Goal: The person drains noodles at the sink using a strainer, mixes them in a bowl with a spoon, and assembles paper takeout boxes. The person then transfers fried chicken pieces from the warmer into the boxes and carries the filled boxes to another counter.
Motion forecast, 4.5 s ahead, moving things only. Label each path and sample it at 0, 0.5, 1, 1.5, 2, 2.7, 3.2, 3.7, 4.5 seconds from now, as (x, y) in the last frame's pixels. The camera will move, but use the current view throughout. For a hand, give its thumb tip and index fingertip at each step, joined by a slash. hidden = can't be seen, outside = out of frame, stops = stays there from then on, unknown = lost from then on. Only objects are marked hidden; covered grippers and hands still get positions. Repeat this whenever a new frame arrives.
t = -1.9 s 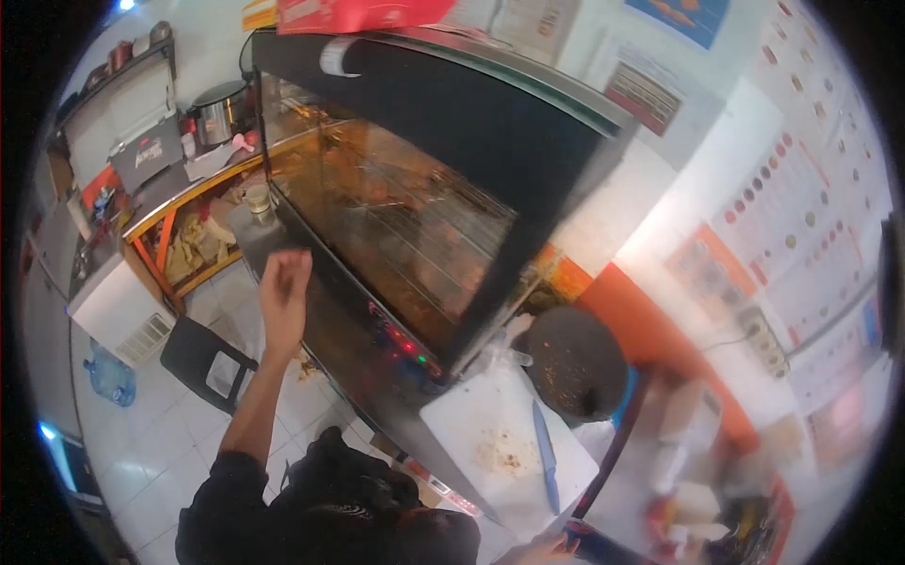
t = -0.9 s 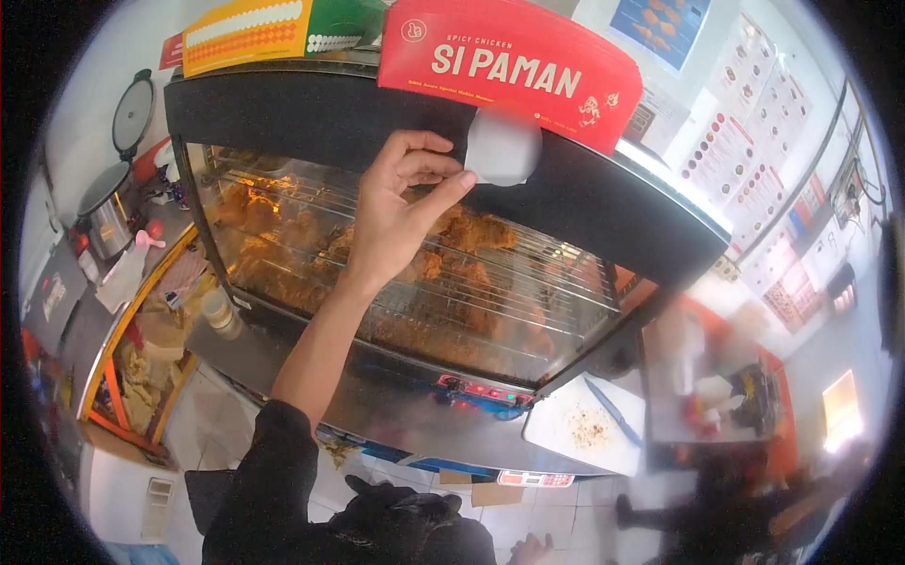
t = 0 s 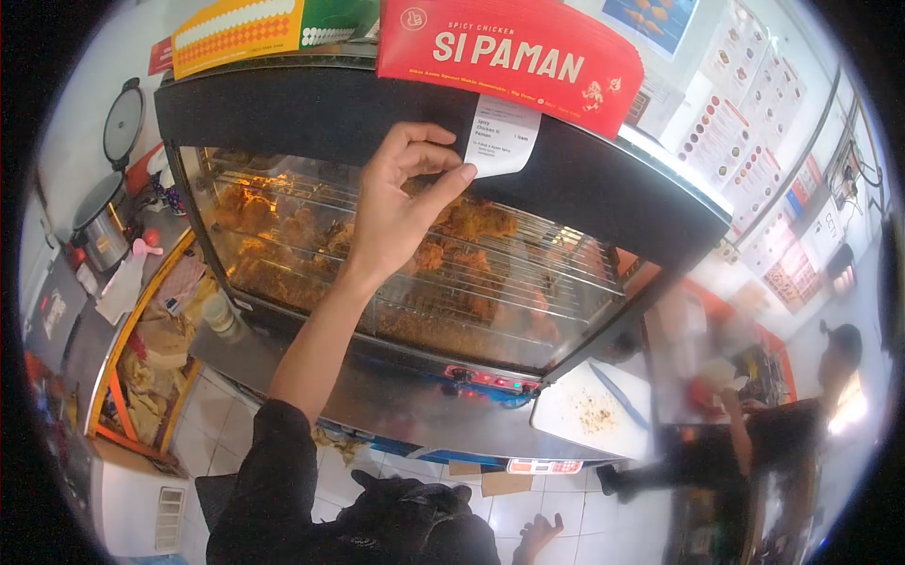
left hand: (470, 177)/(455, 156) (467, 172)/(447, 144) (467, 171)/(449, 142) (468, 170)/(448, 142) (469, 176)/(448, 141) (469, 175)/(449, 140) (461, 168)/(443, 138) (342, 377)/(346, 381) (360, 499)/(348, 486)
right hand: (538, 519)/(557, 515) (534, 520)/(552, 516) (534, 519)/(554, 515) (532, 520)/(552, 516) (531, 520)/(552, 517) (532, 518)/(550, 515) (531, 520)/(549, 517) (516, 522)/(513, 522) (514, 534)/(510, 535)

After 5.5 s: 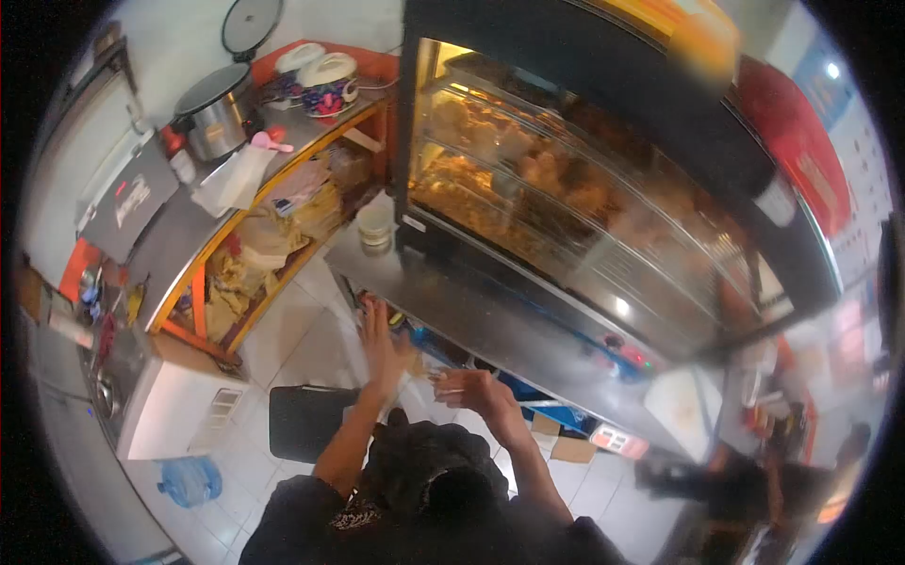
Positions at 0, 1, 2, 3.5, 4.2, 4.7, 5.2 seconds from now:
red and white paper takeout box: hidden hidden (824, 95) (521, 406) (533, 413) (534, 396) (541, 391)
left hand: (412, 329)/(389, 300) outside (338, 234)/(330, 233) (468, 376)/(472, 391) (488, 389)/(491, 394) (500, 371)/(496, 355) (511, 359)/(506, 354)
right hand: (483, 372)/(454, 371) (808, 130)/(806, 120) unknown

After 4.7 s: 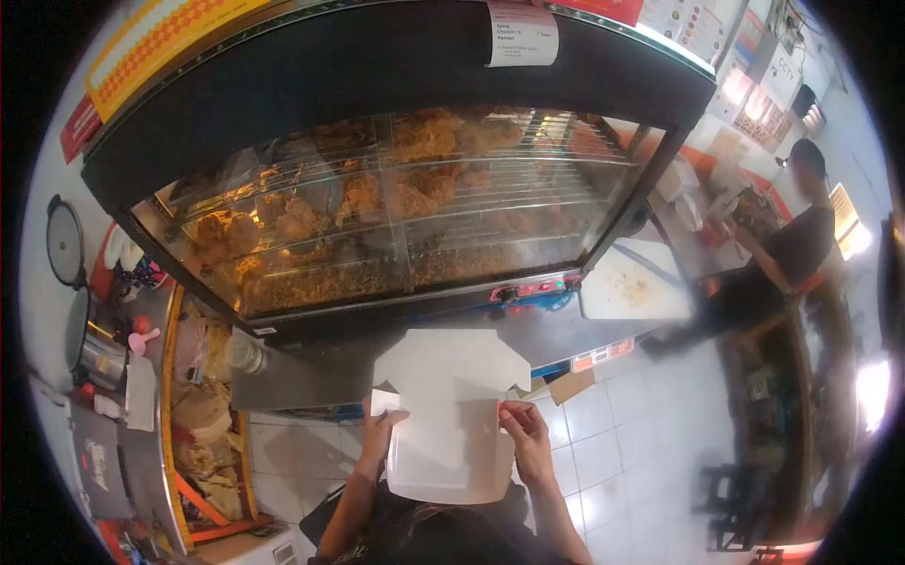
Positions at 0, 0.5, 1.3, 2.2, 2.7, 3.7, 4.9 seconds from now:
red and white paper takeout box: (448, 417) (447, 410) (448, 410) (453, 422) (455, 426) (489, 409) (443, 422)
left hand: (405, 414)/(394, 400) (399, 403)/(396, 398) (390, 408)/(394, 398) (390, 419)/(402, 415) (392, 424)/(404, 424) (447, 428)/(446, 424) (400, 434)/(403, 430)
right hand: (505, 414)/(505, 409) (498, 409)/(505, 396) (489, 412)/(493, 398) (492, 420)/(490, 409) (492, 424)/(491, 413) (526, 404)/(521, 398) (481, 425)/(481, 412)

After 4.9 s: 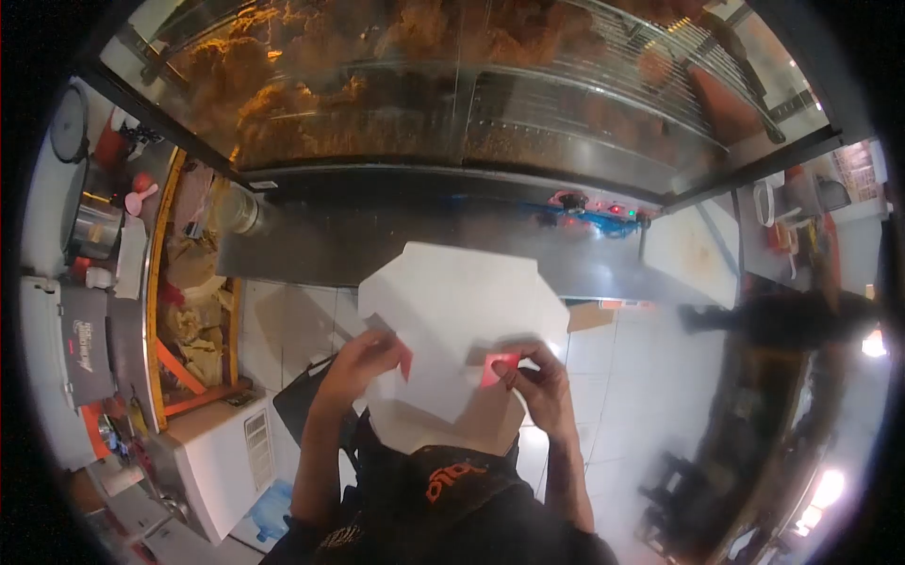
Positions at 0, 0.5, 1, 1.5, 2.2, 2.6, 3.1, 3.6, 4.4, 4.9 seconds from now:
red and white paper takeout box: (455, 349) (451, 350) (474, 335) (556, 340) (549, 367) (538, 372) (514, 380) (491, 307) (516, 390) (528, 399)
left hand: (396, 352)/(402, 344) (394, 313)/(400, 305) (425, 268)/(408, 235) (476, 386)/(473, 376) (505, 377)/(500, 368) (493, 384)/(499, 352) (473, 358)/(474, 334) (413, 285)/(408, 274) (476, 353)/(486, 336) (487, 351)/(483, 321)
right hand: (502, 368)/(506, 350) (542, 341)/(564, 306) (530, 361)/(530, 341) (549, 362)/(552, 342) (529, 373)/(547, 349) (514, 387)/(533, 364) (494, 427)/(509, 391) (540, 441)/(537, 422) (553, 325)/(553, 313) (538, 364)/(531, 347)

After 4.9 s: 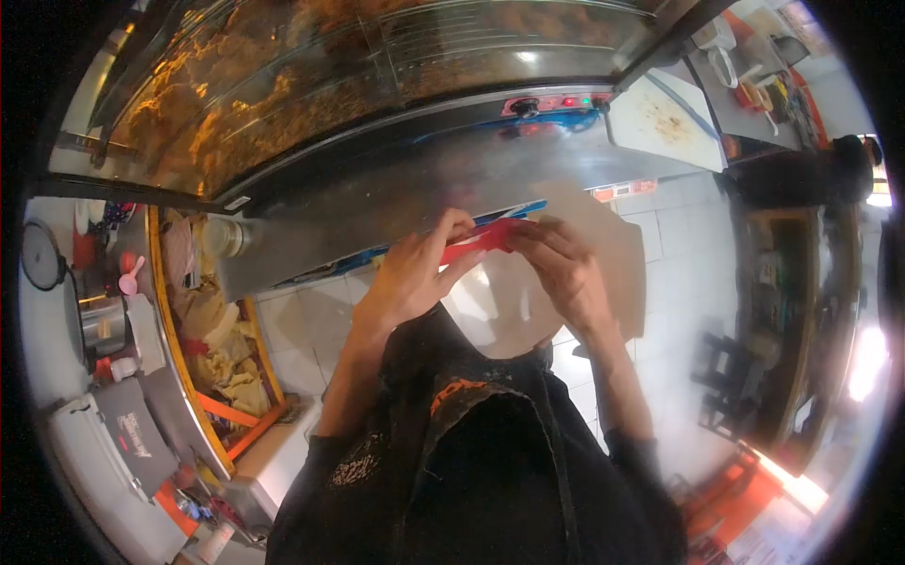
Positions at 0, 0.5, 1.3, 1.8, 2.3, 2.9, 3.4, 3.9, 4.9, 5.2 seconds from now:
red and white paper takeout box: (526, 280) (522, 255) (458, 254) (353, 185) stops
left hand: (480, 256)/(468, 231) (450, 234)/(445, 211) (416, 247)/(406, 223) (322, 206)/(304, 197) (297, 263)/(272, 259) (305, 306)/(293, 300) unknown
right hand: (532, 253)/(518, 238) (494, 266)/(461, 239) (499, 251)/(505, 225) (586, 106)/(596, 18) unknown

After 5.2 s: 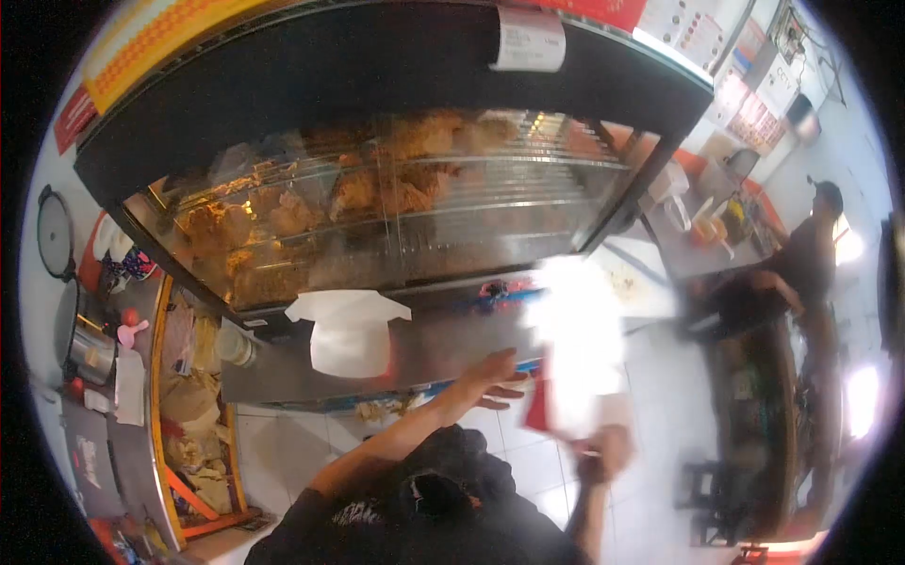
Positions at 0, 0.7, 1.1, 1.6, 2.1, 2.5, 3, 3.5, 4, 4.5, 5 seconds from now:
red and white paper takeout box: (577, 346) (485, 397) (468, 402) (485, 399) (512, 421) (492, 425) (483, 427) (474, 390) (523, 431) (525, 429) (529, 409)
left hand: (505, 366)/(515, 361) (438, 388)/(437, 387) (393, 375)/(421, 376) (407, 367)/(411, 359) (480, 434)/(481, 432) (478, 445)/(485, 448) (475, 437)/(484, 435) (416, 390)/(411, 375) (486, 404)/(496, 394) (497, 408)/(491, 383) (481, 382)/(474, 380)
right hand: (579, 438)/(601, 433) (564, 397)/(544, 386) (513, 398)/(525, 395) (534, 405)/(534, 399) (523, 421)/(525, 414) (504, 438)/(502, 428) (499, 456)/(495, 441) (544, 454)/(542, 443) (547, 398)/(548, 383) (527, 417)/(517, 403) (507, 407)/(496, 382)

